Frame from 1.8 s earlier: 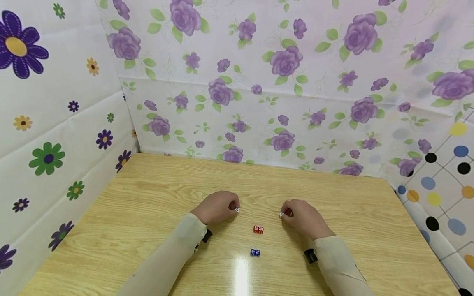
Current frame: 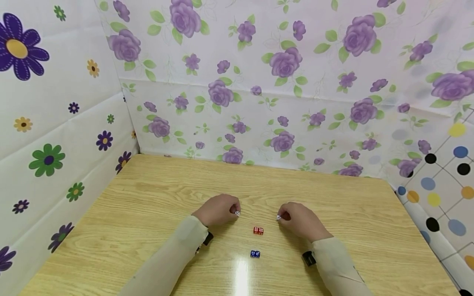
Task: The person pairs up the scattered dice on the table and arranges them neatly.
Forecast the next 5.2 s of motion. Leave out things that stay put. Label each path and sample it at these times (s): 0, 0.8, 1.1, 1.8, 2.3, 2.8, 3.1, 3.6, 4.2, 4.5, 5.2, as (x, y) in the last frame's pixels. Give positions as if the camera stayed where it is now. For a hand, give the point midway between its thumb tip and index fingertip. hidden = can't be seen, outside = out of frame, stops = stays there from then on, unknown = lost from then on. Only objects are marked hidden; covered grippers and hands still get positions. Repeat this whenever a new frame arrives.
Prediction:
white die: (238, 214) (242, 216) (242, 217) (242, 216) (245, 215) (251, 214) stops
white die: (278, 217) (276, 218) (276, 218) (276, 218) (273, 217) (269, 215) stops
left hand: (235, 213) (239, 216) (238, 216) (239, 216) (241, 214) (247, 213) stops
right hand: (275, 218) (274, 217) (273, 218) (271, 218) (269, 218) (266, 215) stops

